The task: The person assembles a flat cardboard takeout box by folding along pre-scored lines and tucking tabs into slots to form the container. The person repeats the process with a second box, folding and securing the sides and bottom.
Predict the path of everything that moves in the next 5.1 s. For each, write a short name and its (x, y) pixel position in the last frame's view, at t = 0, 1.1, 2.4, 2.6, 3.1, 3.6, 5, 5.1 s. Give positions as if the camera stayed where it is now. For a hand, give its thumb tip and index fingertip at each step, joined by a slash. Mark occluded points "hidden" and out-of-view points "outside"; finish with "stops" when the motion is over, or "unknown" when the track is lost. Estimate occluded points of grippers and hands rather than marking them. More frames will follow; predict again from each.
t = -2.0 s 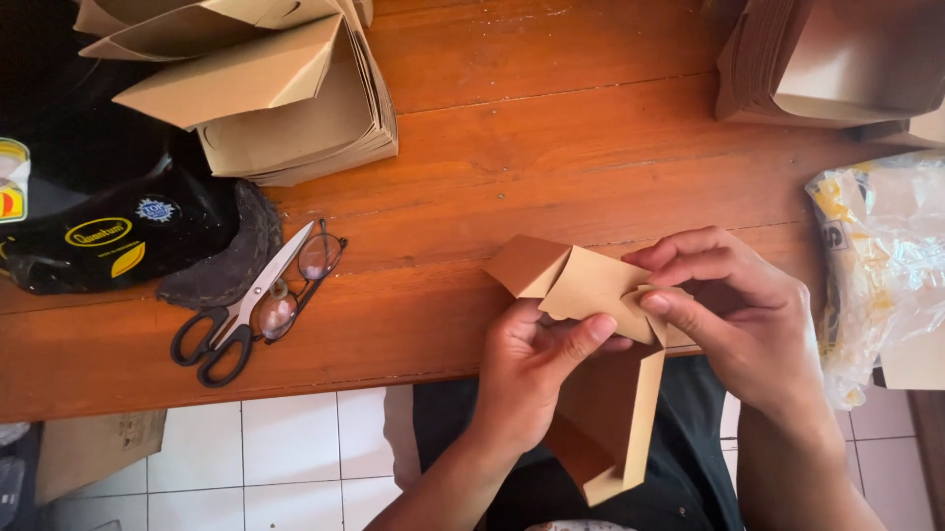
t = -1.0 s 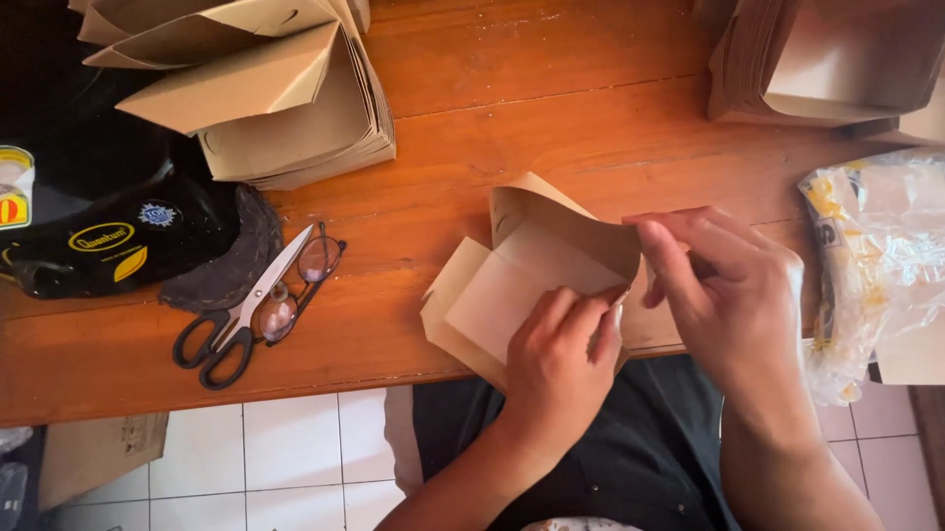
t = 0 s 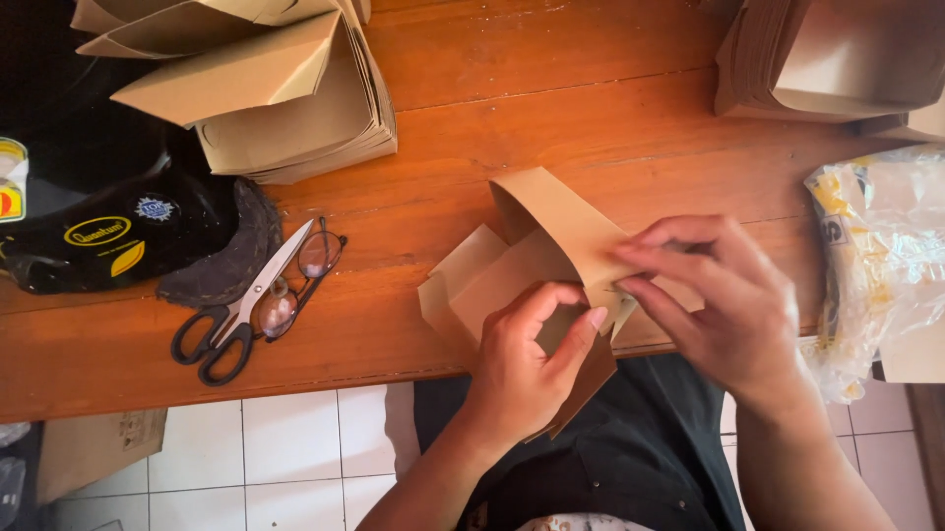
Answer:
brown cardboard takeout box: (529, 280) (500, 279) (564, 210) (552, 206) (534, 248) (513, 284) (495, 302) (494, 291)
left hand: (597, 313)/(587, 312) (583, 312)/(595, 301) (451, 286)/(490, 265) (485, 290)/(514, 254) (567, 279)/(563, 279) (584, 294)/(577, 286) (567, 311)/(560, 288) (572, 311)/(567, 285)
right hand: (624, 278)/(621, 247) (612, 291)/(604, 259) (677, 178)/(688, 188) (672, 211)/(689, 232) (649, 270)/(646, 249) (617, 277)/(616, 271) (621, 298)/(619, 298) (614, 307)/(606, 298)

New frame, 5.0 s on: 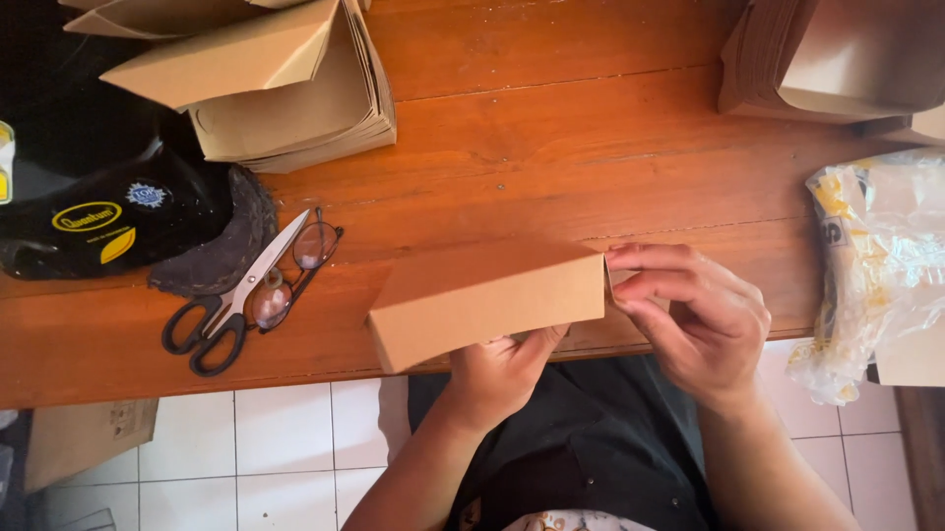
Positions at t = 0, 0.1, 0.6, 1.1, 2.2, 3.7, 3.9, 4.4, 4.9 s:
brown cardboard takeout box: (495, 298) (493, 286) (525, 281) (600, 250) (604, 265) (597, 256) (607, 264) (583, 280) (546, 299)
left hand: (568, 308)/(561, 284) (572, 308)/(568, 282) (582, 325)/(604, 313) (527, 327)/(536, 324) (523, 309)/(520, 292) (565, 303)/(538, 285) (567, 312)/(525, 250) (507, 286)/(487, 235) (444, 245)/(435, 203)
right hand: (622, 295)/(620, 296) (615, 305)/(607, 295) (621, 263)/(634, 270) (704, 215)/(698, 253) (605, 269)/(603, 289) (586, 287)/(599, 280) (568, 300)/(590, 317) (538, 275)/(544, 279) (629, 238)/(637, 232)

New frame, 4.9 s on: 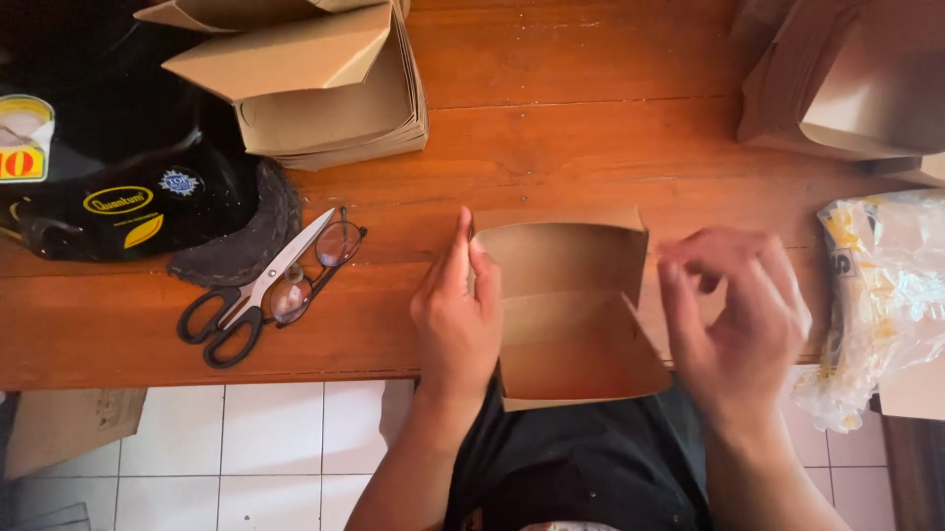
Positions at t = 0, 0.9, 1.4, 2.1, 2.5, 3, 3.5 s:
left hand: (470, 250)/(466, 208) (509, 232)/(486, 245) (485, 262)/(485, 214) (503, 275)/(510, 221) (523, 254)/(482, 231) (513, 239)/(503, 227) (506, 257)/(512, 235)
right hand: (658, 255)/(665, 250) (611, 245)/(621, 215) (630, 231)/(620, 215) (600, 265)/(585, 222) (600, 259)/(596, 217) (605, 257)/(596, 217) (603, 260)/(585, 216)

